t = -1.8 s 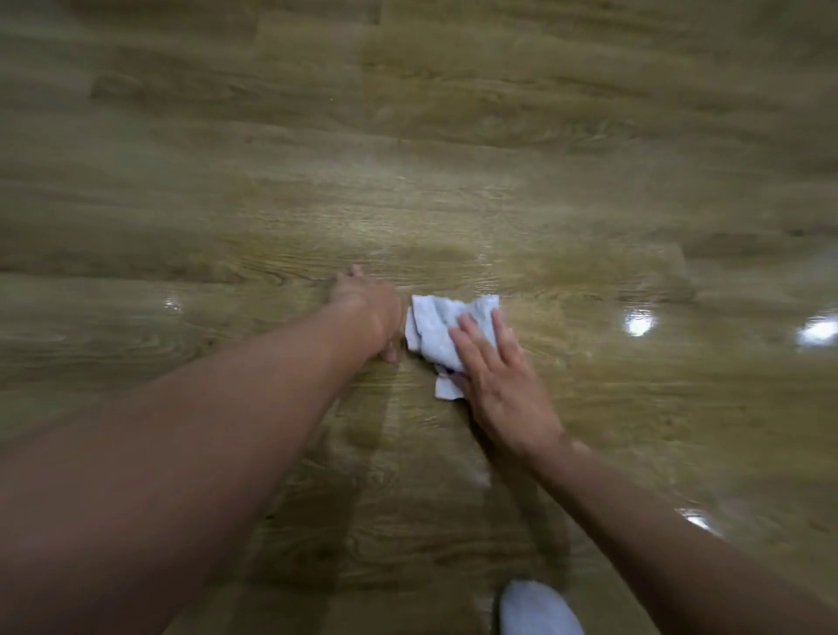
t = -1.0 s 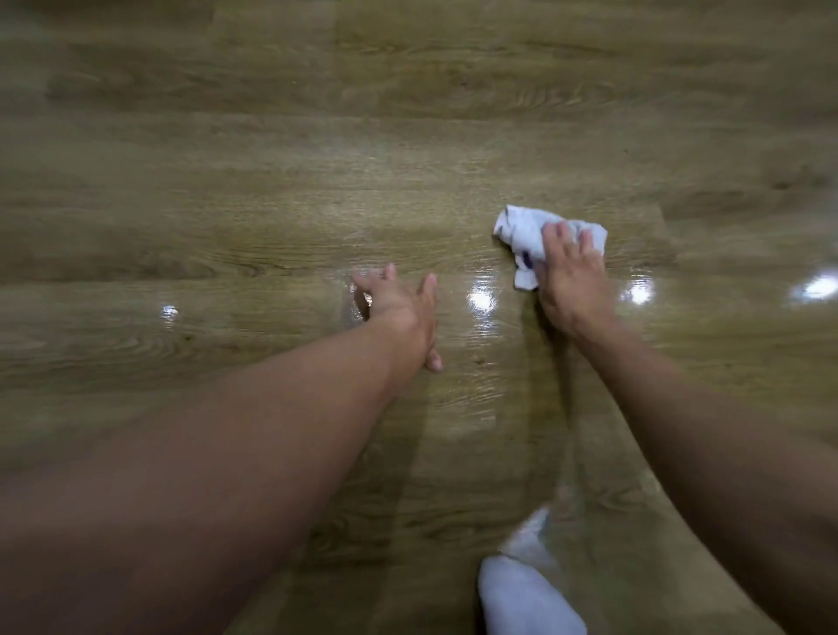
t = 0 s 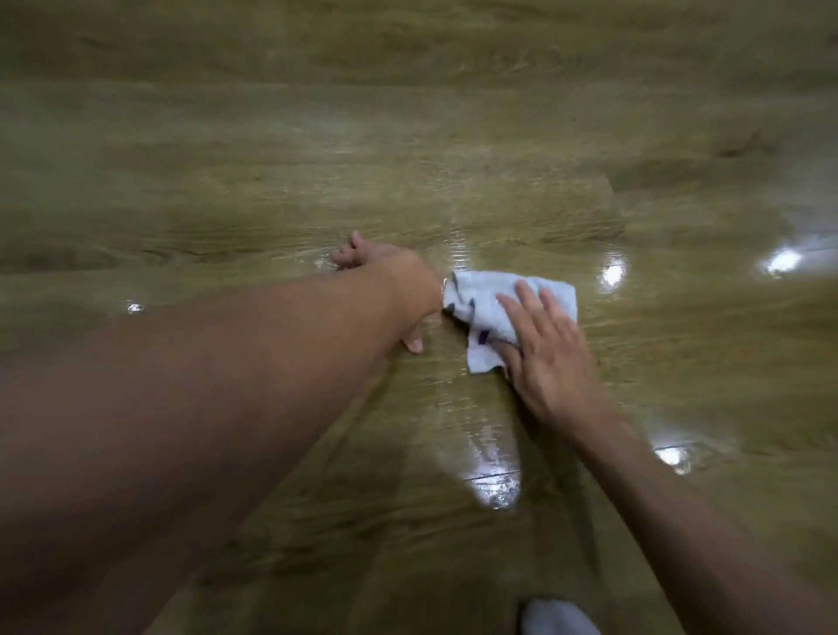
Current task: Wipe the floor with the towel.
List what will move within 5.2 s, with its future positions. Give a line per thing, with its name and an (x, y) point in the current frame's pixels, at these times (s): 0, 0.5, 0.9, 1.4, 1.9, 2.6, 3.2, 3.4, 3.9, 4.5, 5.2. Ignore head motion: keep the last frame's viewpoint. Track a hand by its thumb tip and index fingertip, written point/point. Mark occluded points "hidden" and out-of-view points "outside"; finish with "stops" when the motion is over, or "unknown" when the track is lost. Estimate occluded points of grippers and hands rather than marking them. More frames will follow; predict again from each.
white towel: (508, 317) (517, 334) (596, 259) (639, 248) (595, 288) (504, 267) (405, 280) (374, 338) (270, 296) (165, 337) (129, 405)
left hand: (427, 350)/(381, 272) (433, 358)/(432, 240) (443, 363)/(434, 243) (439, 365)/(467, 244) (438, 367)/(466, 250) (398, 386)/(402, 283) (328, 353)/(338, 263) (262, 383)/(254, 283) (146, 492)/(133, 387) (162, 400)/(150, 361) (107, 430)/(119, 401)
right hand: (498, 342)/(507, 298) (497, 366)/(500, 321) (571, 265)/(588, 243) (616, 252)/(636, 236) (578, 307)/(596, 273) (474, 284)/(494, 244) (382, 306)/(387, 261) (360, 386)/(352, 325) (240, 332)/(243, 278) (171, 372)/(167, 337) (153, 453)/(108, 410)

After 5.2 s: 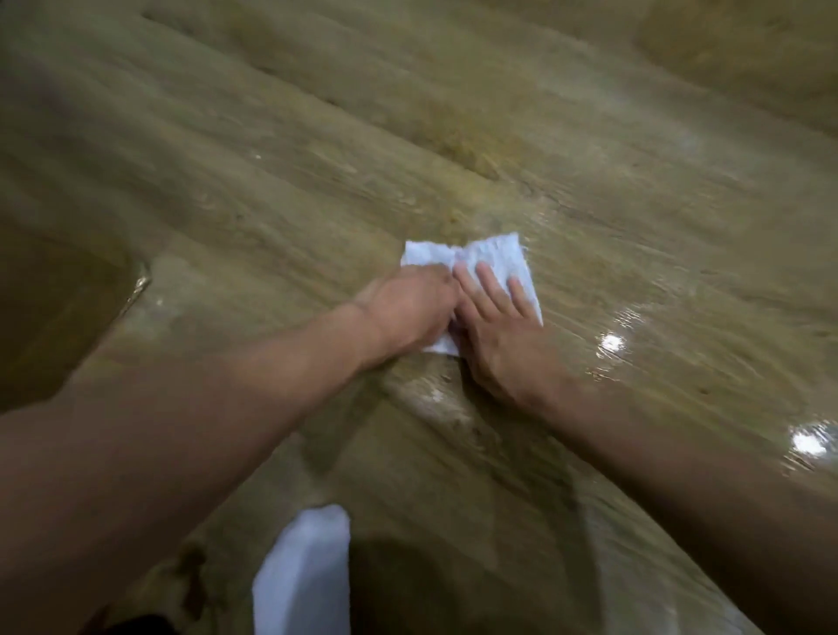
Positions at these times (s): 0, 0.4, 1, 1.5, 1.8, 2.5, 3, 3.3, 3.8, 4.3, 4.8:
white towel: (467, 288) (413, 256) (386, 252) (429, 327) (494, 438) (531, 402) (621, 439) (671, 408) (704, 508) (735, 586) outside
left hand: (451, 296)/(457, 280) (426, 282)/(401, 254) (371, 279)/(373, 250) (415, 348)/(427, 313) (479, 464)/(493, 413) (518, 442)/(531, 385) (601, 457)/(624, 409) (649, 414)/(680, 377) (694, 511)/(739, 485) (719, 589)/(783, 578) outside
right hand: (461, 330)/(453, 283) (413, 282)/(402, 228) (380, 278)/(370, 234) (436, 347)/(415, 305) (504, 489)/(486, 434) (535, 440)/(529, 391) (623, 483)/(627, 430) (672, 446)/(683, 393) (697, 557)/(716, 499) outside/(742, 585) outside

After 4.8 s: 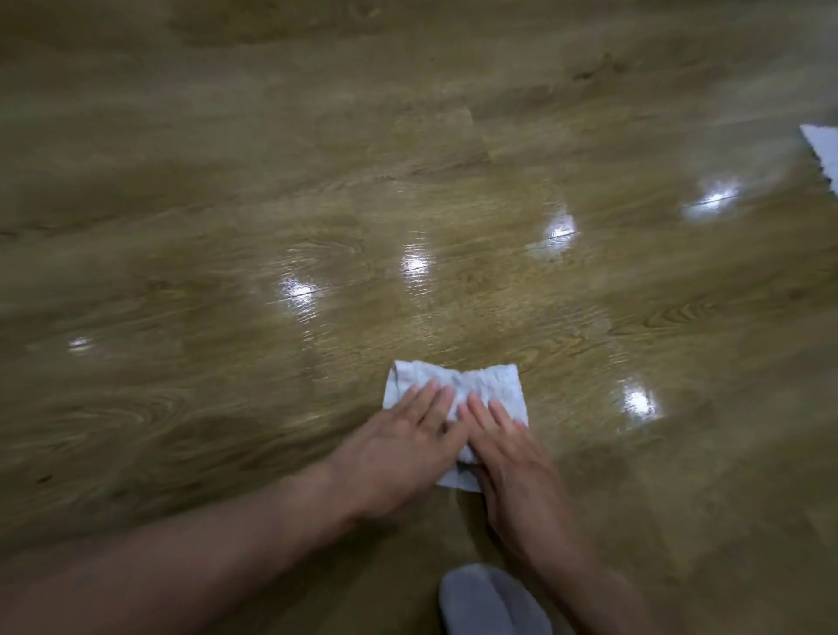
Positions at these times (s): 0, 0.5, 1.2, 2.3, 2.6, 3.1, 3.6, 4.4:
white towel: (456, 418) (453, 357) (535, 366) (488, 319) (441, 411) (392, 388) (328, 388) (140, 516)
left hand: (429, 443)/(437, 431) (439, 363)/(461, 331) (462, 373)/(471, 336) (394, 387)/(408, 306) (381, 381)/(377, 287) (316, 376)/(308, 298) (189, 386)/(192, 331) outside
right hand: (479, 470)/(460, 413) (467, 394)/(458, 343) (514, 374)/(531, 326) (457, 334)/(485, 285) (406, 442)/(420, 384) (359, 423)/(362, 362) (296, 421)/(294, 365) (144, 545)/(92, 529)

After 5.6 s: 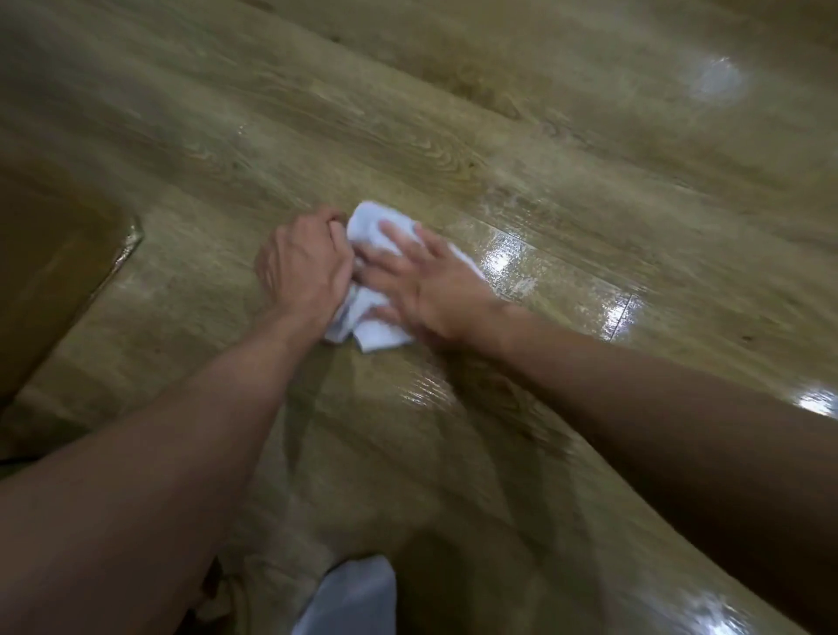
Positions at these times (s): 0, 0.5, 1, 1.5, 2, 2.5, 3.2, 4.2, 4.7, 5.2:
white towel: (395, 278) (434, 309) (502, 236) (535, 219) (561, 174) (597, 150) (647, 197) (803, 226) (820, 270) (802, 317)
left hand: (328, 221)/(338, 211) (400, 180)/(415, 158) (436, 210)/(430, 201) (457, 214)/(445, 203) (489, 207)/(446, 183) (504, 224)/(460, 200) (521, 276)/(544, 206) (676, 345)/(677, 208) (672, 347)/(675, 209) (662, 348)/(736, 235)
right hand: (370, 302)/(349, 255) (419, 328)/(399, 289) (469, 264)/(475, 211) (509, 245)/(508, 193) (545, 194)/(559, 142) (583, 172)/(586, 130) (619, 221)/(635, 170) (779, 240)/(810, 200) (812, 293)/(827, 250) (789, 330)/(819, 305)

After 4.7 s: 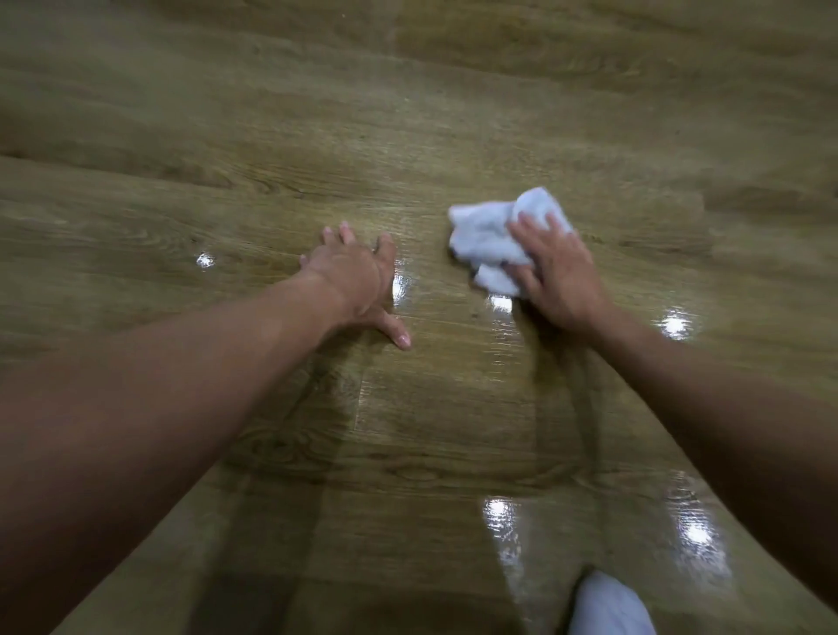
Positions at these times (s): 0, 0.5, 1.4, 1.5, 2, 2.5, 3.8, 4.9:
white towel: (511, 242) (506, 284) (550, 315) (596, 275) (573, 343) (606, 328) (667, 305) (676, 219)
left hand: (413, 347)/(384, 228) (409, 350)/(441, 234) (496, 345)/(486, 240) (494, 346)/(489, 237) (484, 344)/(510, 236) (538, 324)/(497, 260) (516, 326)/(519, 264) (529, 301)/(563, 201)
right hand: (511, 263)/(512, 225) (495, 300)/(519, 270) (512, 310)/(515, 271) (566, 260)/(581, 225) (537, 341)/(541, 303) (558, 329)/(570, 289) (626, 307)/(632, 270) (632, 202)/(666, 180)

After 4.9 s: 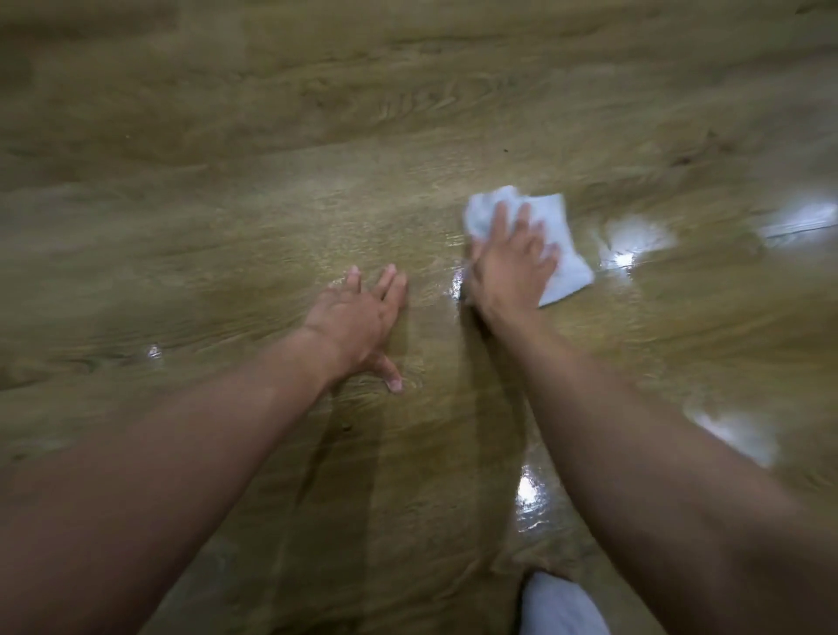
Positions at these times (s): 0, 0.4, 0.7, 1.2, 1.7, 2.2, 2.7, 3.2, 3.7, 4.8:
white towel: (526, 246) (489, 222) (361, 300) (333, 247) (298, 240) (257, 240) (227, 233) (137, 264) (41, 291) outside
left hand: (401, 389)/(406, 269) (404, 383)/(366, 269) (266, 366)/(279, 255) (244, 369)/(202, 275) (217, 366)/(157, 292) (187, 368)/(150, 295) (142, 354)/(75, 312) (1, 366)/outside outside outside
right hand: (479, 243)/(506, 209) (444, 218)/(462, 185) (318, 329)/(320, 285) (290, 270)/(297, 226) (251, 257)/(260, 217) (212, 249)/(216, 210) (184, 244)/(187, 206) (100, 286)/(90, 251) (18, 324)/(4, 295) outside

